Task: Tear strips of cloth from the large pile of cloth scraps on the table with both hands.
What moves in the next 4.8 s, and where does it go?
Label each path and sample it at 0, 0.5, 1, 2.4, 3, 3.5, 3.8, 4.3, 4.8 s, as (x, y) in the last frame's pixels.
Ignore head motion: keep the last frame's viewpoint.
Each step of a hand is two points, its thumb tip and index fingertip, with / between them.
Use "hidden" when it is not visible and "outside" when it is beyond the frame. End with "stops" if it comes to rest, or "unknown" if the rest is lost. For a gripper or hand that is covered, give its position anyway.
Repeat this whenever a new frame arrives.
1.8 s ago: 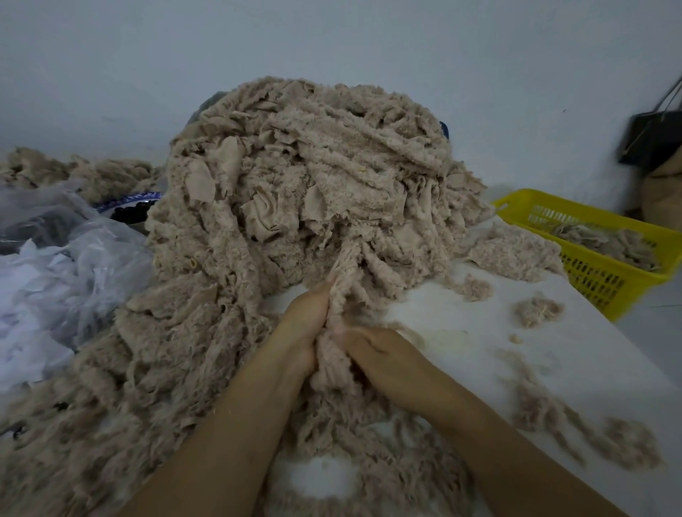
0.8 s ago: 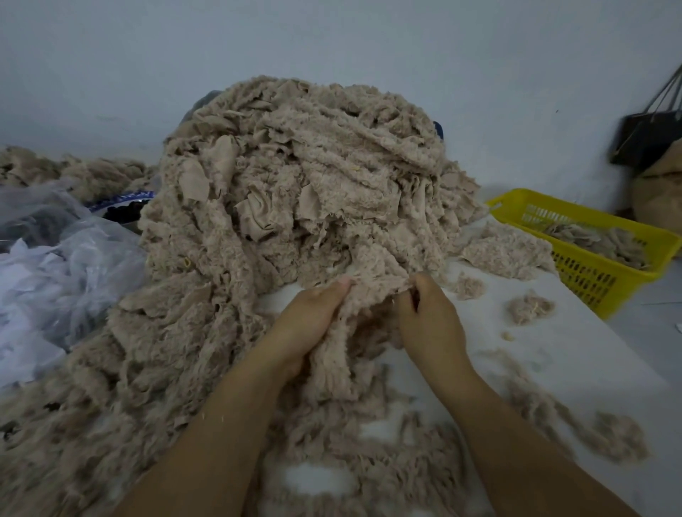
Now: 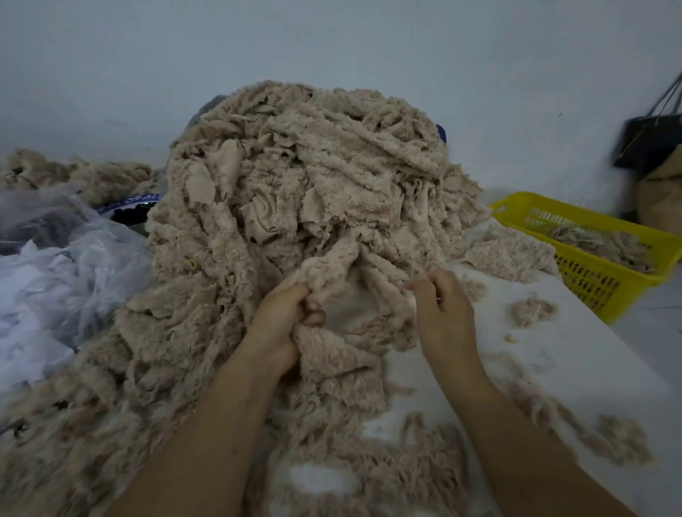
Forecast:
beige fuzzy cloth piece: (328, 330) (365, 327) (384, 301) (382, 297) (328, 270) (380, 294) (397, 273) (396, 281) (604, 259)
left hand: (311, 299)/(316, 282) (367, 317)/(389, 310) (397, 297)/(404, 299) (352, 268)/(361, 283) (310, 271)/(322, 264) (371, 285)/(375, 278) (377, 303)/(381, 330) (372, 290)/(373, 319) (351, 279)/(359, 343)
right hand: (417, 273)/(406, 292) (383, 289)/(366, 296) (418, 289)/(415, 305) (402, 270)/(368, 276) (423, 266)/(399, 277) (385, 286)/(370, 299) (416, 270)/(393, 275) (412, 273)/(400, 278) (540, 249)/(499, 251)

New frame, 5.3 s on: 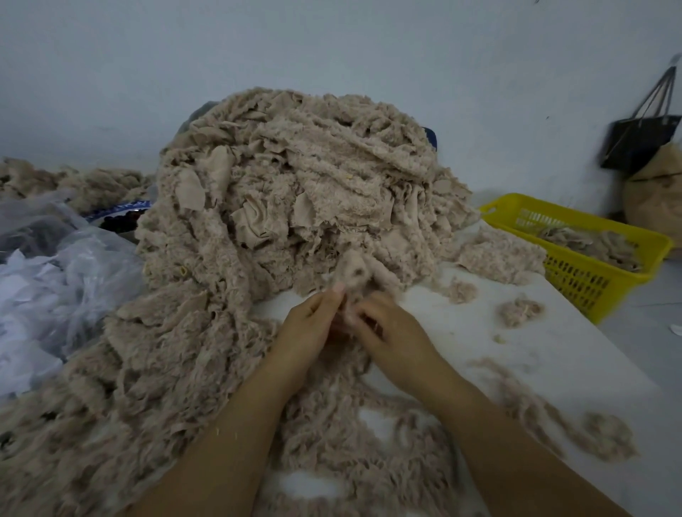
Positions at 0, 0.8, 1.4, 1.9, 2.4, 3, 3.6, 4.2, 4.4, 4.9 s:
beige fuzzy cloth piece: (354, 279) (350, 293) (379, 290) (384, 295) (365, 306) (356, 322) (356, 317) (358, 286) (347, 291) (382, 316)
left hand: (342, 283)/(359, 303) (333, 310)/(353, 309) (359, 319)/(383, 335) (346, 292)/(373, 320) (372, 295)/(375, 329) (356, 281)/(371, 304) (355, 297)/(356, 309) (349, 279)/(367, 311) (338, 298)/(345, 309) (389, 322)/(401, 326)
right hand: (345, 314)/(348, 328) (349, 330)/(346, 325) (400, 283)/(384, 293) (404, 276)/(373, 273) (377, 281)/(353, 289) (353, 298)/(364, 329) (355, 292)/(370, 319) (340, 333)/(350, 338) (330, 328)/(351, 352) (395, 281)/(368, 291)

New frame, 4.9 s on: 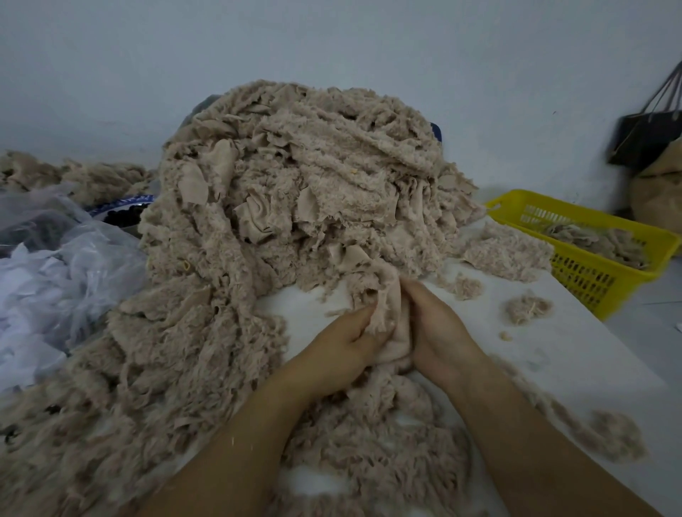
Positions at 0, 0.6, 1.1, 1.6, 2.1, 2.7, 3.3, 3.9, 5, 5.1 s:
beige fuzzy cloth piece: (386, 311) (320, 288) (379, 299) (363, 291) (582, 237) hidden hidden hidden hidden hidden
beige fuzzy cloth piece: hidden hidden hidden hidden hidden (357, 277) (369, 281) (347, 294) (368, 313) (358, 308)
left hand: (393, 317)/(405, 322) (279, 264)/(309, 253) (347, 271)/(369, 282) (345, 273)/(361, 284) (335, 286)/(354, 293) (351, 299)/(359, 315) (365, 305)/(365, 310) (331, 267)/(362, 278) (345, 282)/(369, 296) (347, 270)/(373, 287)
right hand: (399, 276)/(372, 286) (340, 330)/(346, 324) (392, 272)/(357, 278) (395, 262)/(377, 277) (530, 253)/(502, 245) (376, 296)/(358, 284) (382, 279)/(354, 299) (331, 316)/(346, 343) (413, 266)/(388, 293) (385, 275)/(361, 310)

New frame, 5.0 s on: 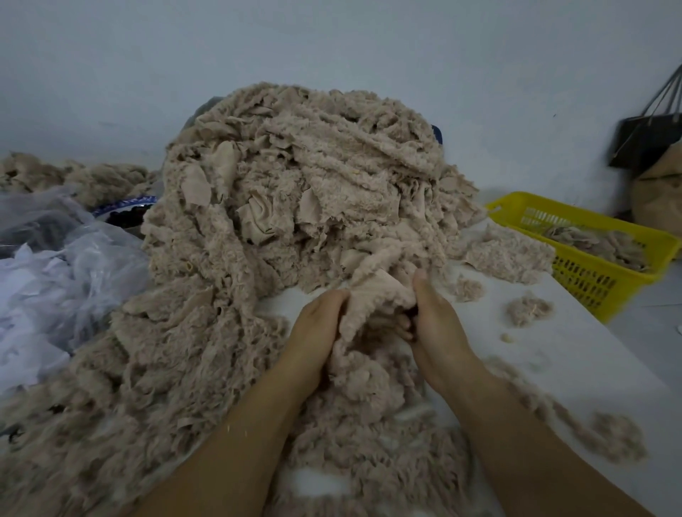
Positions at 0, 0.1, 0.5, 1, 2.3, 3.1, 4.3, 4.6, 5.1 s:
beige fuzzy cloth piece: (371, 314) (361, 309) (345, 310) (345, 302) (375, 364) (320, 326) (377, 295) (399, 286) hidden
left hand: (348, 284)/(371, 298) (349, 271)/(376, 288) (321, 285)/(338, 289) (322, 272)/(332, 289) (390, 306)/(379, 340) (284, 257)/(294, 255) (381, 297)/(377, 290) (351, 277)/(365, 280) (341, 289)/(357, 294)
right hand: (416, 268)/(390, 294) (388, 277)/(363, 312) (336, 326)/(368, 350) (359, 310)/(388, 336) (384, 277)/(350, 290) (331, 327)/(343, 345) (365, 317)/(358, 328) (413, 269)/(398, 275) (386, 290)/(370, 303)

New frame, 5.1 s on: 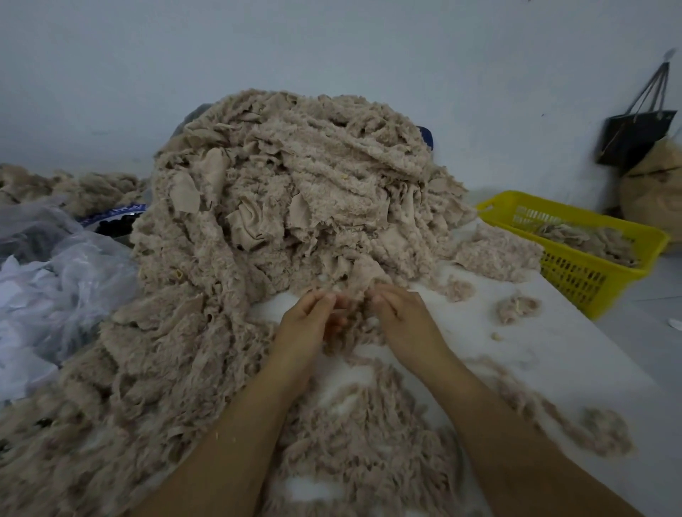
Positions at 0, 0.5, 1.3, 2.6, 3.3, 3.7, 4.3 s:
beige fuzzy cloth piece: hidden (343, 296) (375, 305) (381, 320) (321, 331) (351, 330) (379, 320)
left hand: (331, 293)/(347, 297) (331, 289)/(340, 307) (367, 299)/(363, 332) (388, 315)/(376, 348) (315, 286)/(337, 286) (352, 289)/(366, 281) (254, 287)/(270, 281)
right hand: (376, 292)/(361, 306) (348, 319)/(348, 349) (392, 276)/(376, 278) (375, 288)/(360, 306) (308, 346)/(342, 368) (363, 283)/(339, 296) (429, 267)/(407, 279)

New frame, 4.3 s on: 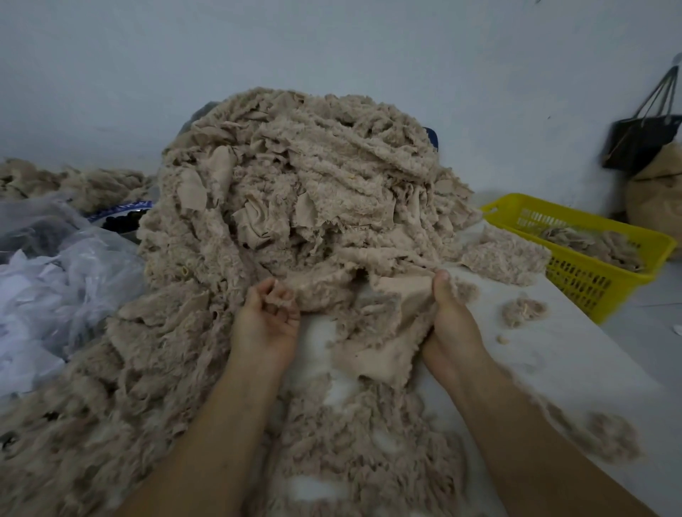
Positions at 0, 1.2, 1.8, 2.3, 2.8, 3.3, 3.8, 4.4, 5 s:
beige fuzzy cloth piece: (384, 320) (336, 337) (351, 345) (351, 339) (341, 347) (356, 335) (356, 316) (328, 303) (362, 303)
left hand: (259, 285)/(276, 279) (310, 276)/(336, 280) (354, 282)/(370, 290) (343, 272)/(362, 294) (359, 334)/(366, 345) (339, 279)/(350, 282) (338, 268)/(357, 277) (291, 268)/(299, 258) (360, 289)/(363, 295)
right hand: (434, 268)/(412, 279) (348, 312)/(347, 350) (365, 279)/(342, 290) (407, 282)/(396, 290) (376, 276)/(340, 309) (418, 258)/(371, 281) (367, 290)/(359, 286) (338, 322)/(350, 349) (369, 277)/(370, 306)

